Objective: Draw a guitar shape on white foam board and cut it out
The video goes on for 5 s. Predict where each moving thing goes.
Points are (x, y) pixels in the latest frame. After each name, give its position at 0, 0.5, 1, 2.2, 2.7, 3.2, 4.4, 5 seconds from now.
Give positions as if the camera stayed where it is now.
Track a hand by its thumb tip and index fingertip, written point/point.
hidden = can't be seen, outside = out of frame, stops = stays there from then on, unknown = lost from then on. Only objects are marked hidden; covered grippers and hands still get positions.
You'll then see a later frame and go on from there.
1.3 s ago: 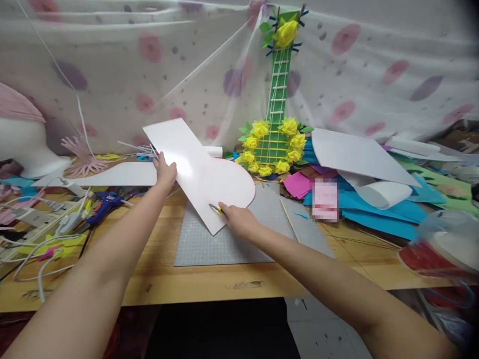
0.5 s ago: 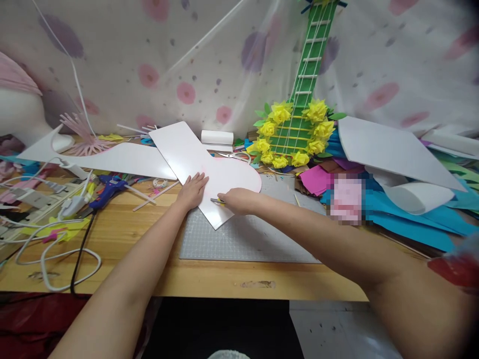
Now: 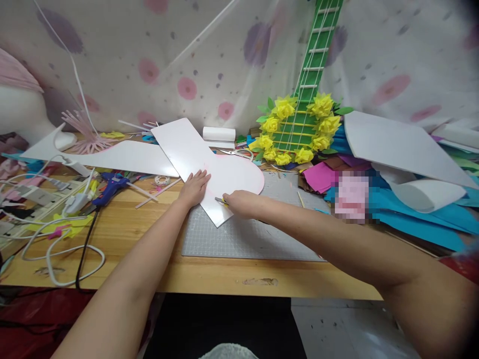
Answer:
white foam board offcut: (182, 160) (182, 161) (182, 160) (183, 161) (181, 157) (185, 167) (185, 130) (190, 136)
yellow and black utility knife: (224, 201) (228, 204) (240, 203) (267, 187) (281, 183) (289, 187) hidden (350, 247)
left hand: (206, 183)/(210, 176) (205, 183)/(211, 176) (205, 183)/(211, 176) (205, 183)/(211, 176) (202, 181)/(206, 169) (191, 185)/(180, 180) (196, 166)/(182, 157) (193, 173)/(182, 161)
right hand: (231, 206)/(228, 204) (238, 209)/(233, 204) (249, 206)/(238, 202) (270, 193)/(259, 193) (281, 192)/(274, 179) (277, 189)/(278, 180) (266, 166)/(268, 167) (261, 185)/(263, 183)

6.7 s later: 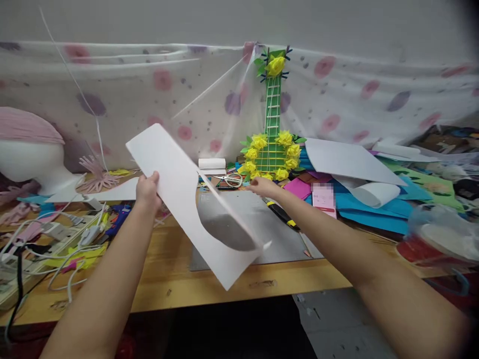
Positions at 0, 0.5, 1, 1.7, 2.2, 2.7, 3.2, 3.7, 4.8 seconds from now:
white foam board guitar shape: (232, 214) (228, 179) (233, 207) (238, 206) (254, 206) (271, 207) (269, 204) (269, 207) hidden
white foam board offcut: (176, 194) (175, 192) (188, 212) (196, 219) (212, 227) (229, 226) (229, 226) (225, 233) hidden
yellow and black utility knife: (281, 213) (275, 209) (273, 202) (264, 200) (278, 195) (291, 190) (203, 203) (187, 205) (191, 210)
left hand: (159, 171)/(155, 169) (160, 193)/(162, 188) (181, 214)/(173, 210) (192, 223)/(189, 220) (206, 234)/(201, 245) (221, 243)/(217, 221) (215, 234)/(208, 219) (215, 236)/(207, 220) unknown
right hand: (245, 187)/(250, 187) (277, 211)/(279, 205) (263, 197)/(263, 197) (258, 201)/(267, 196) unknown

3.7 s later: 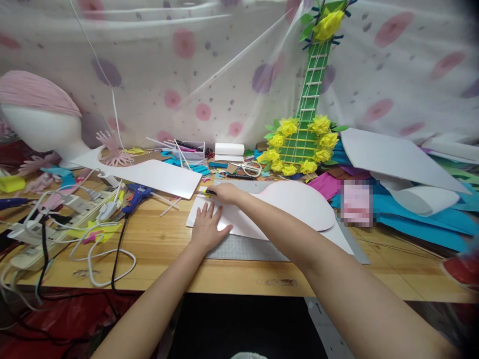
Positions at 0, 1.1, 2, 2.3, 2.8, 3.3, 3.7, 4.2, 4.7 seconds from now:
yellow and black utility knife: (210, 191) (214, 194) (221, 196) (225, 195) (226, 197) (227, 196) (230, 198) (238, 197) (247, 198)
right hand: (211, 197)/(208, 192) (217, 197)/(212, 193) (224, 198)/(218, 194) (227, 198)/(220, 195) (230, 199)/(222, 195) (232, 199)/(223, 194) (234, 200)/(227, 195) (244, 200)/(234, 195) (252, 201)/(243, 196)

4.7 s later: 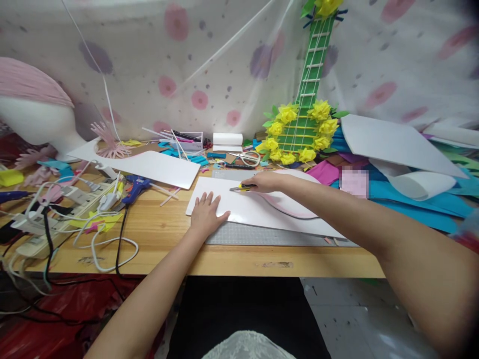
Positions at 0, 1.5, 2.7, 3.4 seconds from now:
white foam board guitar shape: hidden (295, 203) (303, 186) (286, 186)
white foam board offcut: hidden (245, 210) (241, 209) (225, 175)
yellow and black utility knife: (245, 186) hidden (252, 182) (254, 146)

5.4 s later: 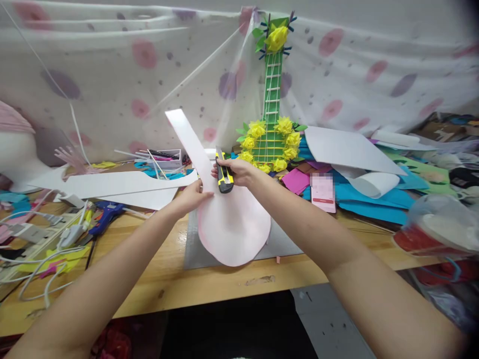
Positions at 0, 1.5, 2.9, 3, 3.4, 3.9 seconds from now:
white foam board guitar shape: (231, 219) (210, 202) (215, 233) (214, 232) (202, 210) (196, 206)
yellow and black utility knife: (223, 174) (251, 189) (259, 200) (259, 199) (256, 192) (256, 194)
left hand: (219, 191)/(215, 183) (187, 195)/(188, 186) (192, 222)/(190, 216) (191, 221)/(188, 215) (178, 202)/(171, 202) (167, 196)/(165, 195)
right hand: (217, 159)/(215, 162) (240, 179)/(240, 183) (245, 190)/(248, 190) (245, 191)/(248, 189) (246, 185)/(249, 186) (243, 193)/(246, 189)

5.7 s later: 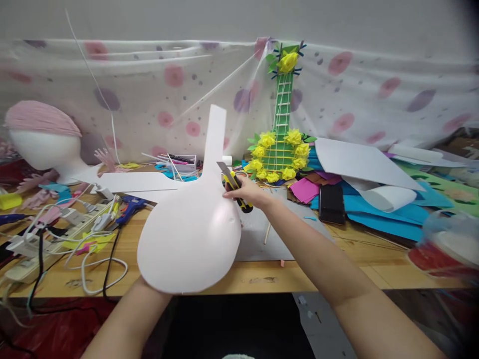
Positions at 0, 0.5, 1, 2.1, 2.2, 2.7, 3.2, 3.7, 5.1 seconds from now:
white foam board guitar shape: (193, 227) (219, 184) (220, 193) (219, 223) (217, 222) (225, 216) (227, 217) (219, 208) (218, 198)
yellow and black utility knife: (235, 186) (261, 175) (263, 199) (262, 207) (260, 206) (262, 201) (262, 198) (266, 204) (263, 208)
right hand: (226, 196)/(231, 188) (248, 164)/(251, 167) (249, 196)/(256, 194) (249, 202)/(250, 201) (246, 205)/(248, 201) (249, 202)/(250, 195) (248, 198)/(251, 193) (254, 194)/(258, 194) (251, 204)/(257, 201)

